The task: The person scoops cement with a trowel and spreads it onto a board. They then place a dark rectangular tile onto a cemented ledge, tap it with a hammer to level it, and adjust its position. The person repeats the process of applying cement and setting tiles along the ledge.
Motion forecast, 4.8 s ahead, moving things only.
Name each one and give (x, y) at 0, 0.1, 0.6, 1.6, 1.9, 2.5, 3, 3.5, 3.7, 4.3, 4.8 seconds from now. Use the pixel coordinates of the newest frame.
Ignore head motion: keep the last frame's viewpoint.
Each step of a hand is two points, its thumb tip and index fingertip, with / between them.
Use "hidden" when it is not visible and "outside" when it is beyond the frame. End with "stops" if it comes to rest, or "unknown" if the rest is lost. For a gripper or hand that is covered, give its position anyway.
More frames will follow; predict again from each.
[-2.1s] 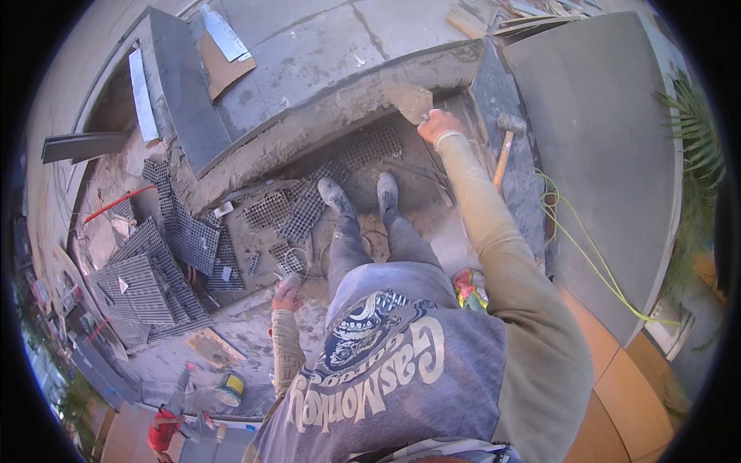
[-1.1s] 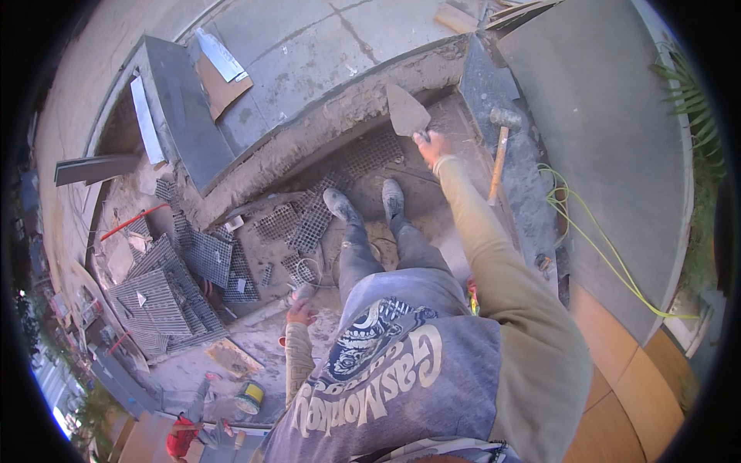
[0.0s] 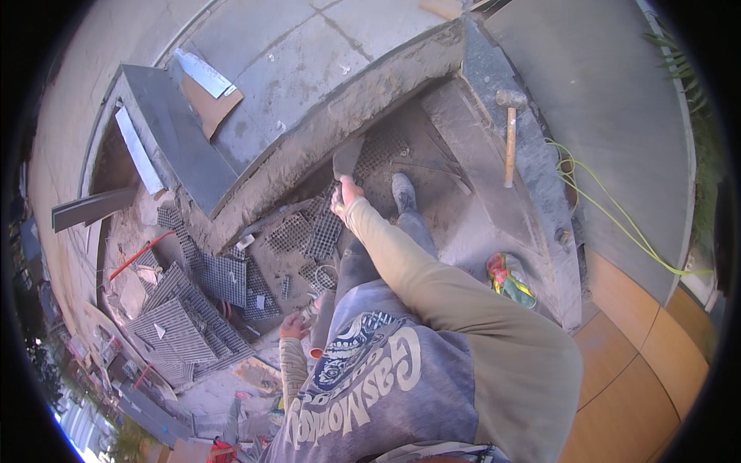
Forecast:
pointed steel trowel: (346, 161) (345, 164) (381, 114) (422, 74) (421, 89) (429, 78) (449, 72) (452, 76) (437, 79) (450, 36) (447, 60)
left hand: (300, 319)/(298, 313) (296, 314)/(294, 308) (315, 301)/(312, 294) (344, 309)/(341, 304) (342, 311)/(339, 306) (345, 306)/(342, 299) (342, 310)/(339, 303) (344, 303)/(342, 296) (344, 304)/(342, 298) (331, 301)/(329, 297) (318, 277)/(318, 272)
right hand: (338, 179)/(333, 189) (349, 182)/(349, 193) (399, 130)/(408, 124) (439, 86)/(448, 76) (439, 97)/(449, 95) (452, 88)/(459, 84) (466, 81)/(475, 80) (459, 85)/(470, 87) (449, 90)/(449, 102) (455, 42)/(451, 44) (456, 68)/(453, 72)

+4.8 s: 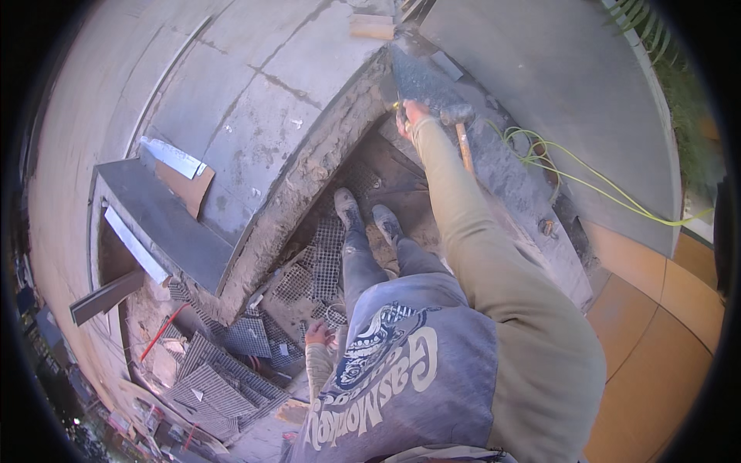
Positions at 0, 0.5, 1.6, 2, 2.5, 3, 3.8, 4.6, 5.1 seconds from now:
pointed steel trowel: (391, 96) (390, 81) (393, 73) (401, 105) (396, 81) (407, 119) (376, 106) (355, 157) (390, 194)
left hand: (323, 323)/(323, 319) (290, 293)/(289, 287) (278, 281)/(279, 277) (279, 274)/(280, 270) (278, 272)/(277, 267) (281, 276)/(280, 270) (287, 283)/(287, 277) (294, 290)/(293, 284) (353, 331)/(351, 327)
right hand: (402, 102)/(401, 108) (399, 88)/(394, 93) (405, 73)/(401, 78) (415, 107)/(412, 114) (406, 85)/(402, 92) (421, 116)/(416, 122) (384, 117)/(389, 128) (367, 172)/(377, 172) (420, 226)/(424, 218)

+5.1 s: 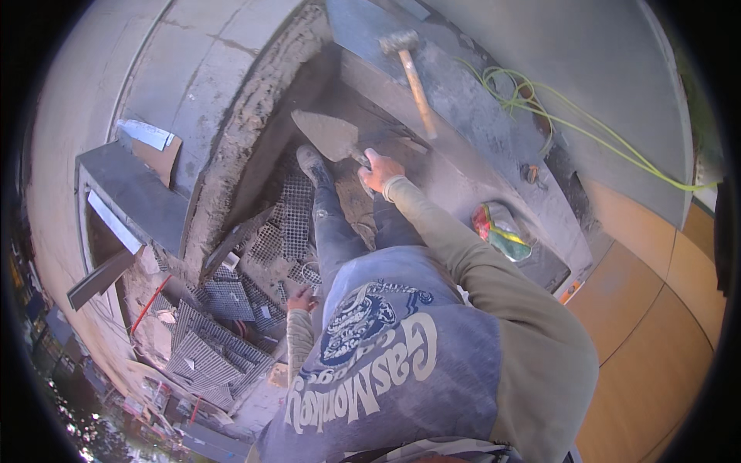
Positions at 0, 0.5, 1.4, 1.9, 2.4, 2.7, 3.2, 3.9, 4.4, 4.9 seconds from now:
pointed steel trowel: (331, 137) (401, 154) hidden hidden hidden hidden (395, 150) stops
dark stone tile with angled end: (225, 249) (225, 249) (225, 249) (225, 249) (225, 249) (225, 249) (225, 249) (225, 249) (221, 268) (234, 277)
left hand: (310, 289)/(310, 285) (336, 306)/(336, 303) (314, 292)/(304, 285) (318, 319)/(323, 301) (364, 350)/(360, 342) (363, 341)/(362, 337) (324, 316)/(326, 313) (247, 285)/(247, 284) (219, 273)/(221, 274) (244, 289)/(244, 288)
right hand: (363, 169)/(371, 161) (414, 161)/(423, 160) (325, 193)/(327, 198) (282, 367)/(281, 356) (291, 280)/(289, 270) (295, 260)/(295, 249) (282, 252)/(280, 245) (252, 244)/(236, 223) (252, 258)/(233, 239) (264, 264)/(249, 253)

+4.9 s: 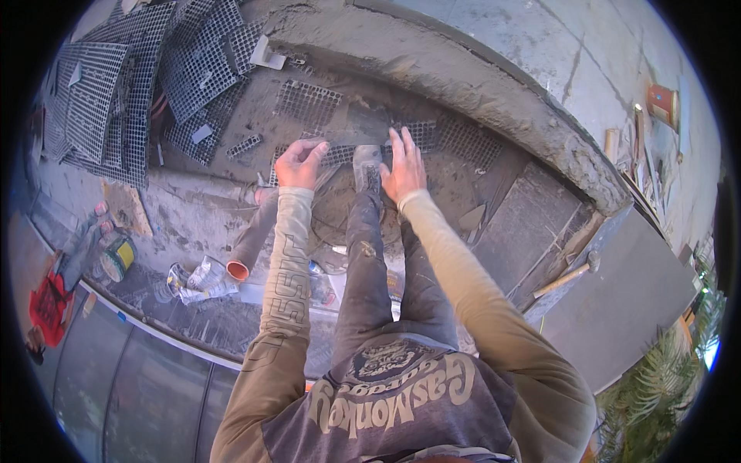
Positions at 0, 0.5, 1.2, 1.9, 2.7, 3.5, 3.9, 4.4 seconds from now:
dark stone tile with angled end: (353, 127) (352, 130) (346, 121) (468, 246) (507, 243) (545, 188) (429, 259) (359, 292)
left hand: (326, 146)/(322, 144) (329, 150)/(321, 147) (335, 122)/(327, 119) (342, 157)/(355, 166) (431, 144)/(432, 144) (465, 215)/(430, 205) (424, 321)/(420, 294) (368, 332)/(360, 320)
right hand: (380, 168)/(392, 137) (377, 138)/(378, 133) (379, 146)/(382, 140) (496, 357)/(498, 354) (582, 348)/(578, 337) (604, 345)/(612, 321) (448, 316)/(432, 306) (392, 349)/(382, 335)

